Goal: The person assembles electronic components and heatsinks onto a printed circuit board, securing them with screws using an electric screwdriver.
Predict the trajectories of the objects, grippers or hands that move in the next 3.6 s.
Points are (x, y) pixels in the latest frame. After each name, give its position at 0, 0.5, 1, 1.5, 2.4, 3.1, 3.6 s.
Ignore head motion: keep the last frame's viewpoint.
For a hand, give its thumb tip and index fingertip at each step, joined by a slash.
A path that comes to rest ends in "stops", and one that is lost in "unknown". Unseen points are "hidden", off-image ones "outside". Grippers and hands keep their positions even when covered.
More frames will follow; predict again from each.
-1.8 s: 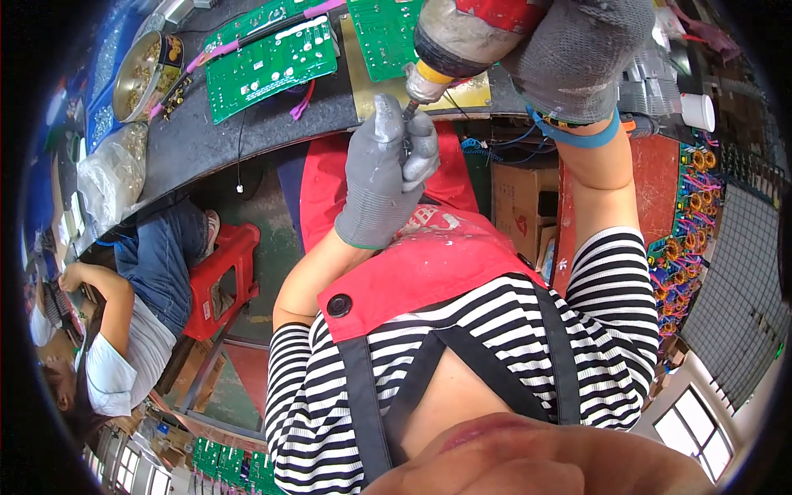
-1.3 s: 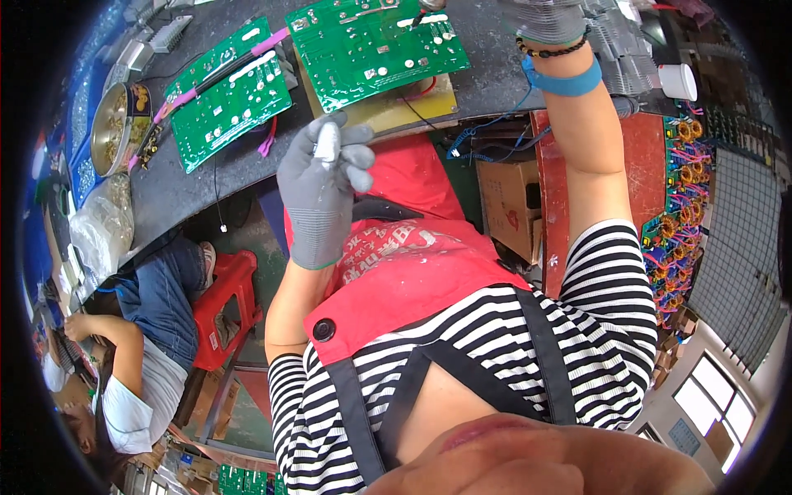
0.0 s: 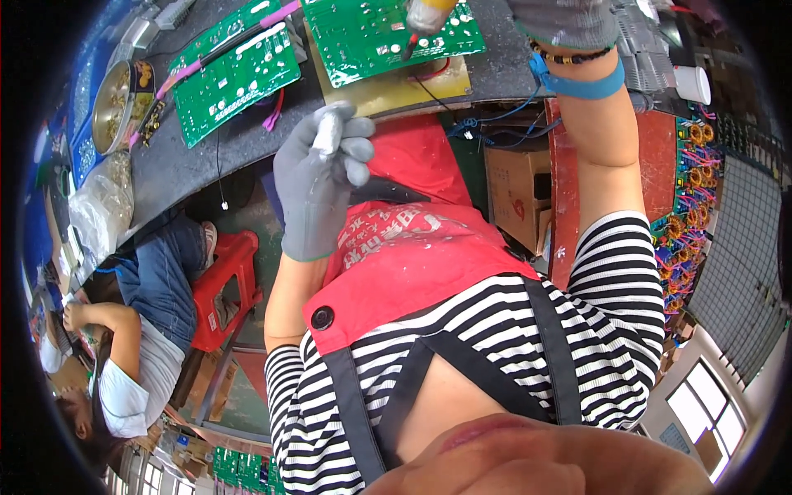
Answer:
red electric screwdriver: (429, 12) (410, 47) (429, 37) (430, 28) outside outside (413, 31)
left hand: (327, 111)/(344, 107) (344, 100)/(386, 118) (341, 95)/(387, 88) (364, 86)/(401, 89) (336, 101)/(343, 96) (327, 94)/(333, 83) (351, 106)/(371, 103)

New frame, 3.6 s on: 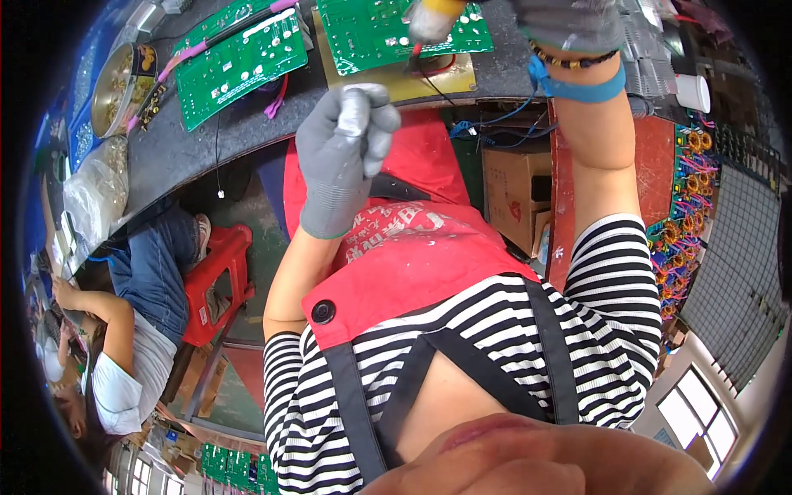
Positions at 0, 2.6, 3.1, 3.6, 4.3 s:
red electric screwdriver: (436, 17) hidden outside outside outside
left hand: (358, 95)/(379, 94) (331, 74)/(337, 70) (330, 77)/(335, 72) (341, 84)/(365, 80) (339, 66)/(392, 82)

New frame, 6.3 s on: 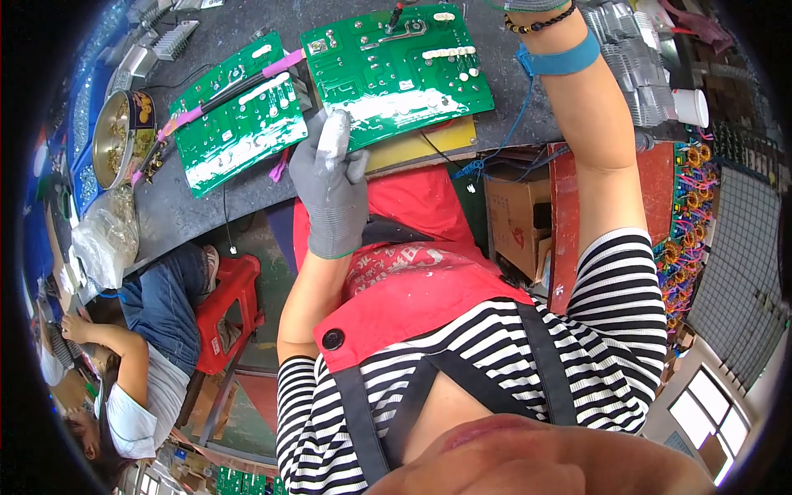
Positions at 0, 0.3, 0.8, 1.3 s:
red electric screwdriver: (397, 11) (401, 10) outside outside
left hand: (331, 121)/(349, 119) (335, 117)/(352, 114) (317, 121)/(339, 122) (91, 190)/(103, 166)

